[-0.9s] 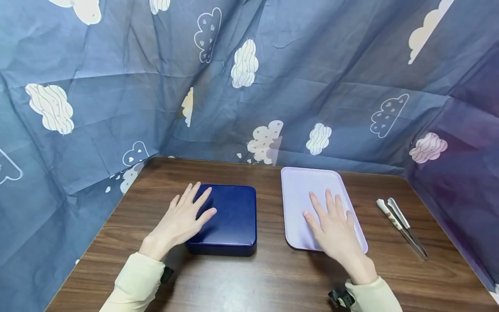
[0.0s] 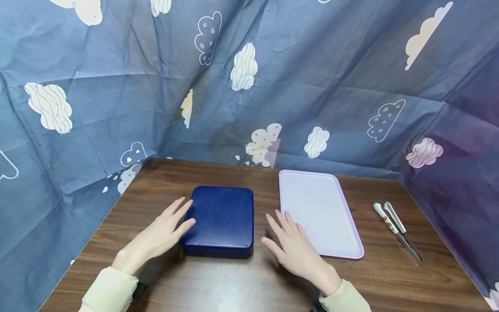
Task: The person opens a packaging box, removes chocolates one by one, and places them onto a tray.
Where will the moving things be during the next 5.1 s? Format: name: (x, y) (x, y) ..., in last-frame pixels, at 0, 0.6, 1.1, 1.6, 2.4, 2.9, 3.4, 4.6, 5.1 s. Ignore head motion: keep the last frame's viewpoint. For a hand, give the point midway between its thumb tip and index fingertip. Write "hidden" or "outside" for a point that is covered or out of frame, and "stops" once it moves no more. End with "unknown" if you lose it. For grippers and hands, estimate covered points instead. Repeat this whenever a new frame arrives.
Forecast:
left hand: (200, 211) (196, 227) (198, 233) stops
right hand: (272, 227) (258, 236) (256, 235) (253, 234) (257, 236) stops

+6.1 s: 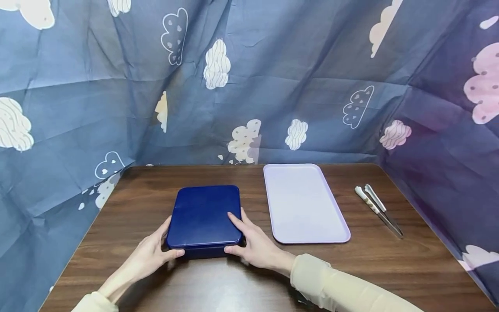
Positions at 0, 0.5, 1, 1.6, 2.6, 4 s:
blue square tin lid: (205, 215) (206, 213) (205, 212) (207, 210) (205, 161) (142, 193)
blue chocolate tin with compartments: (204, 254) (210, 259) (201, 255) (210, 234) stops
left hand: (189, 231) (189, 231) (185, 231) (185, 226) (181, 182) (114, 173)
right hand: (235, 229) (232, 228) (234, 227) (238, 221) (248, 161) (191, 181)

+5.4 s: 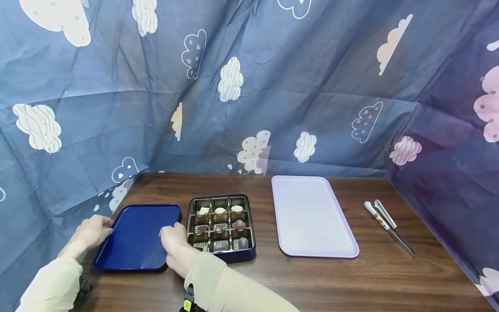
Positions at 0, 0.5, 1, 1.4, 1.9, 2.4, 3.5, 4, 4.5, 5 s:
white-tipped metal tongs: (387, 223) (387, 223) (387, 223) (387, 223) (387, 223) (387, 223) (387, 223) (388, 223) (392, 219) (389, 204)
right hand: (177, 229) (176, 229) (168, 223) (192, 213) (269, 190) (354, 186) (405, 226) (399, 227) (403, 227) (400, 209)

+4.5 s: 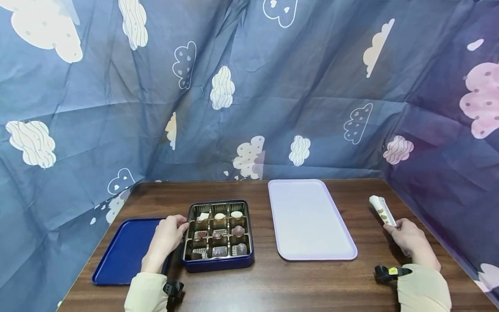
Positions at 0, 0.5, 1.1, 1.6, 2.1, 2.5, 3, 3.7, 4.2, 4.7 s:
white-tipped metal tongs: (388, 218) (383, 203) (362, 190) (332, 188) (281, 186) (243, 191) (218, 196) (211, 205) (202, 213) (206, 208)
right hand: (399, 226) (394, 208) (373, 194) (342, 191) (293, 187) (254, 189) (229, 197) (222, 201) (214, 205) (220, 205)

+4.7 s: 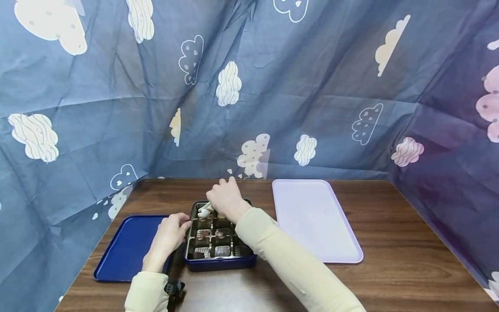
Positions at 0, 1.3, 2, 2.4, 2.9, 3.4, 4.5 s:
white-tipped metal tongs: (210, 207) (252, 187) (295, 182) (301, 187) (299, 191) (299, 191) (256, 187)
square white chocolate: (203, 212) (235, 193) (278, 182) (285, 189) (282, 193) stops
right hand: (224, 204) (262, 190) (304, 181) (311, 186) (309, 191) (310, 191) (265, 187)

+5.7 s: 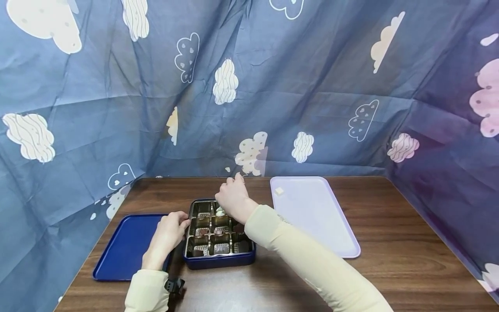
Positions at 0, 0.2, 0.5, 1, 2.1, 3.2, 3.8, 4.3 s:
white-tipped metal tongs: (222, 209) (223, 209) (227, 204) (245, 187) (315, 181) (315, 184) (301, 178) (260, 188)
round white chocolate: (221, 212) (220, 212) (220, 210) (229, 194) (301, 186) (300, 190) (300, 190) hidden
right hand: (234, 200) (235, 200) (240, 202) (256, 190) (326, 183) (325, 185) (309, 180) (270, 188)

